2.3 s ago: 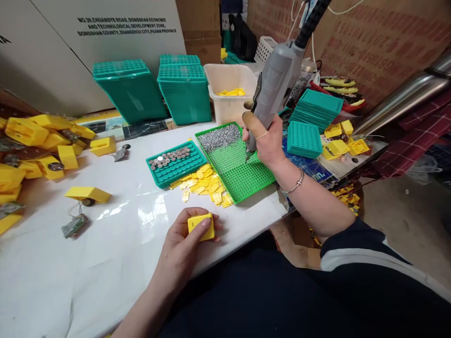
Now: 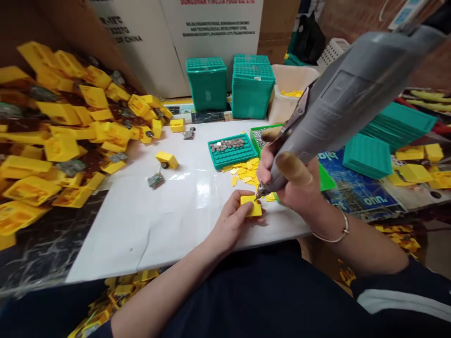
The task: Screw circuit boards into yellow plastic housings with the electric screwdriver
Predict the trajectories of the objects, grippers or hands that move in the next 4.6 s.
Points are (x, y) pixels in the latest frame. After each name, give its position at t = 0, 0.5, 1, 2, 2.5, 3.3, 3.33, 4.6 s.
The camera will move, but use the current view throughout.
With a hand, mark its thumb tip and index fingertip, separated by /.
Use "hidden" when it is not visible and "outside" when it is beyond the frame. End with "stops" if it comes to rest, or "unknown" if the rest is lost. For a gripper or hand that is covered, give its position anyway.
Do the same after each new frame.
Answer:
grey electric screwdriver: (338, 101) (358, 129) (343, 72) stops
yellow plastic housing: (167, 160) (167, 160) (171, 156) (187, 210) (211, 205) (219, 207) (219, 207) (204, 215)
small green circuit board: (156, 180) (156, 180) (163, 187) (177, 201) (203, 191) (211, 195) (211, 195) (220, 197)
left hand: (256, 200)/(254, 196) (139, 283)/(149, 269) (179, 158)/(171, 155) (188, 224)/(189, 219) (208, 218)/(210, 214) (215, 219)/(217, 213) (215, 219)/(217, 213) (212, 231)/(209, 223)
right hand: (281, 160)/(266, 155) (334, 126)/(337, 105) (299, 192)/(330, 170) (186, 204)/(186, 203) (209, 197)/(208, 195) (219, 195)/(215, 197) (220, 195)/(217, 197) (235, 206)/(241, 200)

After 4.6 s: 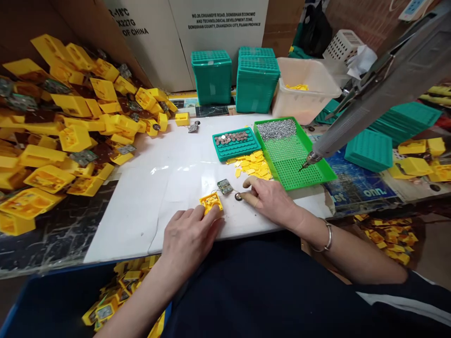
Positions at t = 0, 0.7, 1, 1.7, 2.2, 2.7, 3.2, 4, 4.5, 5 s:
yellow plastic housing: (211, 203) (227, 210) (233, 205) (226, 200) (228, 200) (227, 191) (228, 194) (233, 201) stops
small green circuit board: (225, 187) (224, 190) (235, 189) (232, 179) (246, 188) (238, 209) (237, 215) (234, 202) stops
left hand: (219, 217)/(215, 211) (235, 218)/(228, 205) (244, 216)/(238, 201) (236, 207)/(230, 189) (237, 202)/(232, 192) (233, 191)/(229, 182) (236, 197)/(231, 185) (236, 203)/(236, 191) (232, 202)/(239, 189) (237, 206)/(243, 193)
right hand: (240, 195)/(245, 190) (242, 196)/(238, 194) (243, 206)/(238, 205) (248, 198)/(236, 192) (253, 187)/(238, 177) (243, 211)/(233, 205) (245, 220)/(232, 211) (241, 198)/(228, 191) (238, 200)/(230, 200) (241, 203)/(237, 189)

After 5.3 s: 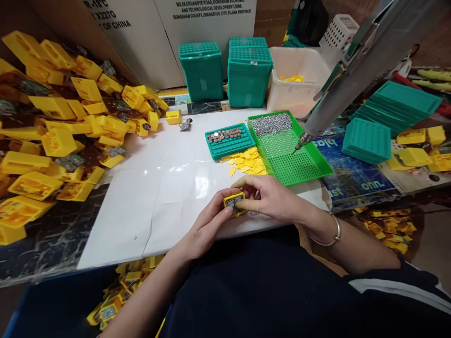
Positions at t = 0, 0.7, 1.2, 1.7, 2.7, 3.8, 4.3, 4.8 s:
grey electric screwdriver: (363, 68) (363, 68) (357, 40) (372, 52) (365, 80) (369, 86) (334, 90) (385, 57)
yellow plastic housing: (235, 203) (235, 202) (250, 199) (256, 196) (256, 197) (256, 197) (257, 197) (220, 196)
small green circuit board: (235, 204) (235, 202) (250, 199) (257, 196) (257, 197) (257, 197) (258, 197) hidden
left hand: (232, 207)/(241, 193) (234, 199)/(238, 190) (251, 194)/(254, 188) (256, 193)/(259, 187) (257, 193)/(260, 188) (257, 193)/(260, 186) (260, 193)/(261, 188) (229, 189)/(224, 180)
right hand: (239, 204)/(233, 194) (233, 203)/(230, 195) (316, 103)/(316, 83) (325, 96)/(323, 85) (315, 105)/(316, 98) (286, 158)/(270, 160) (274, 160)/(260, 161) (280, 148)/(273, 130)

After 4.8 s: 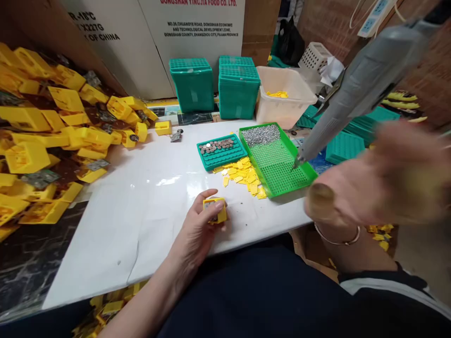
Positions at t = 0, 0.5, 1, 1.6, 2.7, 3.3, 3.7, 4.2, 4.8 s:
small yellow battery cover: hidden hidden hidden hidden hidden (225, 181) (227, 189) (230, 202) (234, 201)
left hand: (224, 202)/(218, 192) (208, 203)/(216, 199) (222, 220)/(214, 198) (218, 210)/(216, 195) (222, 213)/(214, 196) (212, 211)/(217, 203) (214, 210)/(217, 202) (221, 208)/(223, 200) (223, 206)/(224, 198)
right hand: (274, 162)/(266, 145) (229, 144)/(228, 147) (212, 207)/(209, 206) (219, 192)/(222, 189) (214, 206)/(215, 208) (223, 178)/(225, 180) (231, 179)/(232, 182) (235, 208)/(230, 204) (242, 205)/(234, 202)

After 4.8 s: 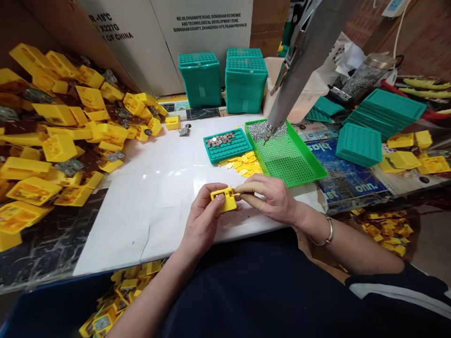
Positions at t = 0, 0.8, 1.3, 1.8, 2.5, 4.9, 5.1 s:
grey electric screwdriver: (304, 61) (304, 61) (304, 61) (304, 46) (353, 85) (315, 94) (357, 93)
yellow plastic housing: (224, 199) (231, 199) (236, 203) (248, 206) (247, 203) (247, 200) (242, 203)
small yellow battery cover: (236, 192) (232, 197) (237, 200) (248, 200) (245, 197) (245, 194) (240, 196)
left hand: (225, 196)/(227, 189) (240, 203)/(240, 192) (240, 213)/(244, 201) (249, 193)/(254, 195) (257, 198)/(252, 195) (251, 194)/(254, 189) (243, 199)/(247, 194)
right hand: (244, 196)/(236, 194) (238, 199)/(237, 200) (235, 204)/(234, 195) (275, 93)/(289, 57) (312, 107)/(311, 113) (261, 155)/(251, 156) (295, 153)/(275, 142)

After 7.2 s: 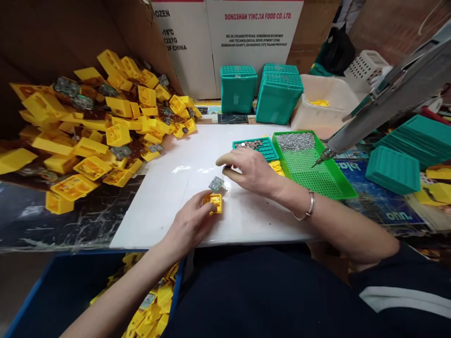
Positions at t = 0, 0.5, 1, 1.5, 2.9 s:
yellow plastic housing: (214, 203) (248, 213) (256, 208) (258, 209) (252, 203)
small green circuit board: (216, 184) (250, 190) (256, 189) hidden hidden
left hand: (214, 214)/(218, 212) (246, 223)/(246, 202) (253, 219)/(252, 203) (268, 218)/(259, 199) (266, 213)/(254, 196)
right hand: (226, 172)/(219, 171) (268, 208)/(265, 206) (266, 208)/(259, 204) (263, 213)/(262, 217) (260, 203)/(251, 186)

